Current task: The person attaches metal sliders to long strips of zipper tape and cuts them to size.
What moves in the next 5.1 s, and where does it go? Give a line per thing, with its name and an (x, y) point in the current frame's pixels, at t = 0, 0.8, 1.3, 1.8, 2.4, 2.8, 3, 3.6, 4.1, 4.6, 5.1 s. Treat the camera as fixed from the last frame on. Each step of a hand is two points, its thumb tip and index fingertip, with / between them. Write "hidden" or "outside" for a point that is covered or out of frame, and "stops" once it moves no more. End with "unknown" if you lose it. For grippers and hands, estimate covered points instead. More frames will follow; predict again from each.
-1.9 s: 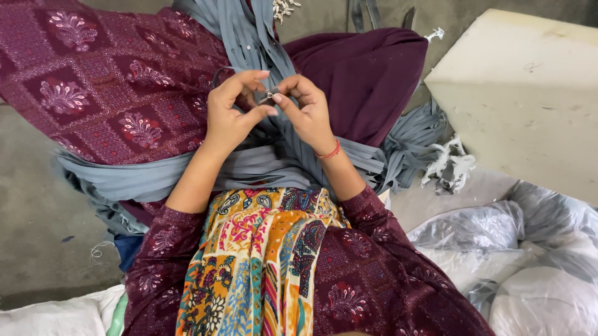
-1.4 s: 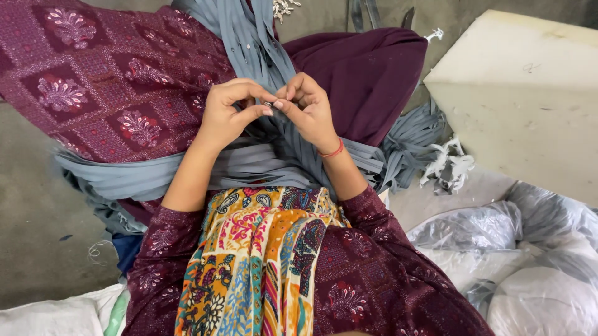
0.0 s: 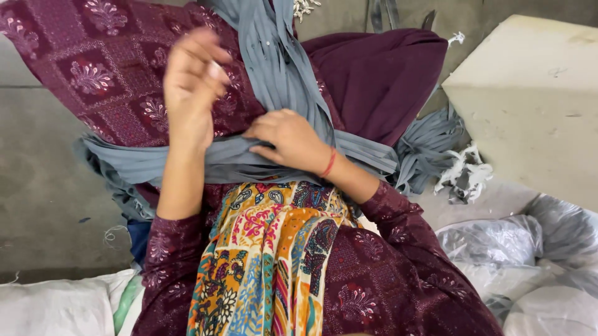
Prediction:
grey zipper tape strip: hidden (250, 86) (259, 92) (265, 93) (264, 89) (238, 93) (242, 90) (266, 97) (265, 94) (273, 104) (287, 101)
small metal zipper slider: hidden hidden hidden hidden hidden hidden hidden hidden (315, 20) (302, 53) (292, 84)
left hand: (220, 67)/(208, 43) (170, 82)/(180, 46) (258, 70)/(261, 59) (265, 80)/(267, 77) (263, 81)/(265, 77) (171, 59)/(167, 54) (214, 63)/(211, 59) (266, 81)/(269, 76) (261, 79)/(261, 71) (275, 94)/(275, 85) (282, 102)/(281, 91)
right hand: (252, 152)/(249, 137) (298, 115)/(299, 114) (286, 83)/(286, 68) (276, 83)/(281, 78) (272, 88)/(272, 60) (279, 48)/(272, 38) (300, 33)/(299, 27) (300, 23)/(300, 19) (315, 22)/(316, 14) (310, 56)/(312, 46) (296, 94)/(294, 72)

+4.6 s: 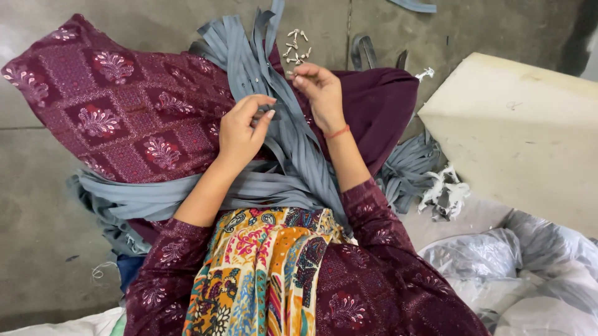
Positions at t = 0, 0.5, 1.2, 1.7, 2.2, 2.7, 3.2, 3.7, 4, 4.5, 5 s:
grey zipper tape strip: (267, 119) (280, 117) (282, 123) (285, 123) (241, 93) (251, 92) (261, 103) (261, 102) (263, 102) (273, 113) (265, 107)
small metal zipper slider: (292, 76) (284, 102) (289, 112) (281, 107) (273, 101) (264, 96) (285, 95) (280, 105) (278, 108) (275, 109) (268, 107)
left hand: (269, 111)/(269, 102) (275, 118)/(274, 108) (281, 126)/(279, 120) (279, 124)/(277, 116) (241, 96)/(237, 92) (240, 93)/(235, 90) (275, 117)/(269, 114) (272, 112)/(269, 108) (273, 113)/(270, 108) (274, 114)/(268, 104) (273, 113)/(272, 108)
right hand: (299, 78)/(301, 69) (288, 111)/(286, 91) (294, 114)/(291, 102) (291, 122)/(284, 113) (286, 122)/(283, 117) (265, 105)/(261, 97) (279, 100)/(276, 92) (286, 109)/(288, 99) (282, 111)/(282, 103) (281, 109)/(279, 103) (272, 109)/(273, 99)

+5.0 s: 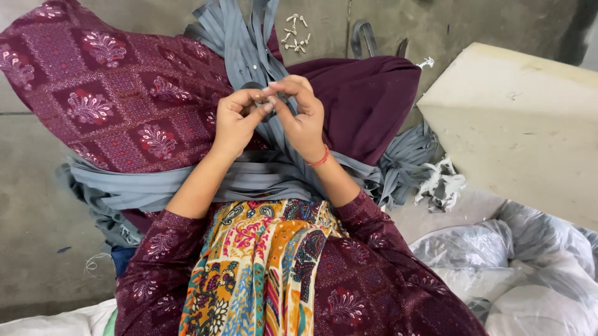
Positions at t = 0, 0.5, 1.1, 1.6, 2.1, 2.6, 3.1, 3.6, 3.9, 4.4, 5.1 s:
grey zipper tape strip: (263, 98) (273, 101) (272, 100) (272, 102) (272, 103) (268, 105) (274, 108) (278, 104) (275, 108) stops
small metal zipper slider: (266, 98) (263, 96) (264, 100) (266, 102) (268, 104) (272, 103) (271, 108) (275, 108) (272, 111) (270, 112) (265, 108)
left hand: (271, 105)/(269, 99) (264, 100)/(265, 91) (267, 105)/(267, 97) (268, 104)/(267, 98) (268, 106)/(265, 98) (266, 108)/(265, 90) (267, 108)/(269, 101) (271, 117)/(272, 100) (269, 111)/(268, 102) stops
right hand: (271, 100)/(272, 90) (275, 106)/(277, 102) (276, 107)/(277, 109) (277, 106)/(278, 107) (276, 107)/(277, 108) (279, 107)/(278, 108) (277, 109)/(277, 110) (281, 106)/(282, 109) (277, 110)/(277, 110) stops

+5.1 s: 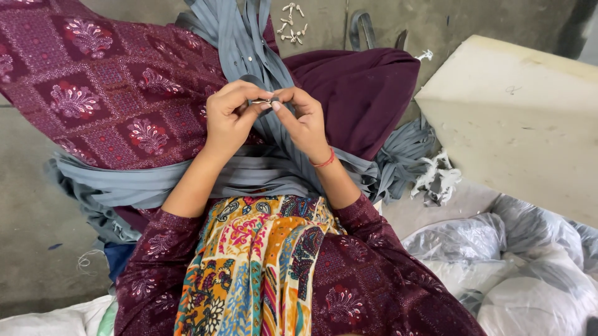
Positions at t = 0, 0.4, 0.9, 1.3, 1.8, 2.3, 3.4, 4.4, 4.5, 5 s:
grey zipper tape strip: (273, 101) (272, 101) (269, 102) (270, 110) (270, 110) (266, 118) (255, 141) hidden hidden hidden
small metal zipper slider: (263, 102) (265, 101) (269, 99) (271, 109) (270, 108) (268, 114) hidden hidden hidden hidden
grey zipper tape strip: hidden hidden hidden hidden hidden hidden hidden (254, 81) (259, 88) (261, 94)
left hand: (266, 102)/(267, 94) (268, 102)/(267, 93) (269, 105)/(265, 89) (268, 109)/(269, 89) (267, 106)/(264, 103) (261, 108)/(258, 109) (256, 128)/(259, 99) (252, 85)/(263, 84) (264, 96)/(257, 109) (258, 93)/(259, 87)
right hand: (276, 104)/(276, 104) (276, 104)/(276, 105) (276, 102)/(275, 102) (277, 104)/(287, 95) (261, 120)/(276, 114) (276, 109)/(283, 131) (256, 138)/(257, 136) (273, 100)/(273, 78) (271, 92)/(270, 73) (268, 96)/(274, 92)

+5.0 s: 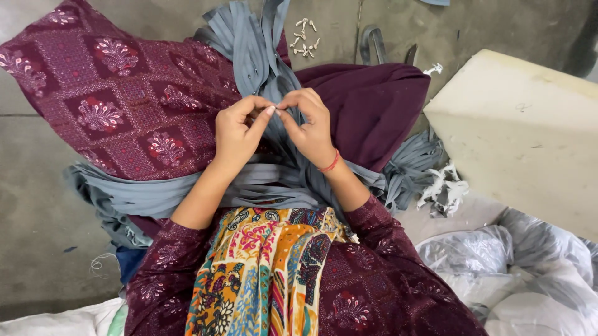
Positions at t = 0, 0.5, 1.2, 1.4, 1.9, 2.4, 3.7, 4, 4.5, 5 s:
grey zipper tape strip: (273, 109) (269, 112) (272, 115) (272, 115) (283, 119) (287, 116) (284, 108) stops
small metal zipper slider: hidden hidden (304, 59) (300, 61) (289, 113) (291, 121) (287, 110) (284, 114) stops
left hand: (270, 109)/(270, 102) (276, 113)/(276, 103) (273, 117)/(275, 111) (273, 115)/(275, 108) (286, 127)/(284, 119) (286, 132)/(283, 123) (277, 118)/(275, 115) stops
right hand: (279, 112)/(285, 108) (285, 92)/(286, 86) (303, 63)/(308, 60) (300, 62)/(303, 57) (291, 116)/(296, 111) (298, 125)/(297, 117) (292, 117)/(294, 107) (288, 116)/(288, 109) stops

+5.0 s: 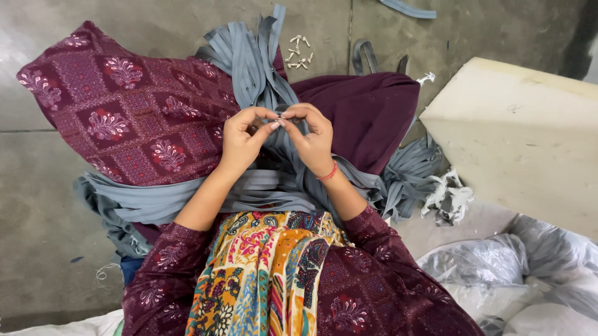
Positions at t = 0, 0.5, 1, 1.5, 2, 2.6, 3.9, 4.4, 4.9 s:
small metal zipper slider: (278, 120) (266, 117) (266, 115) (267, 117) (267, 120) stops
right hand: (283, 121)/(287, 116) (278, 122)/(283, 108) (280, 125)/(279, 127) (278, 124)/(278, 126) (278, 124)/(279, 127) (280, 126)/(280, 128) (281, 124)/(281, 124) stops

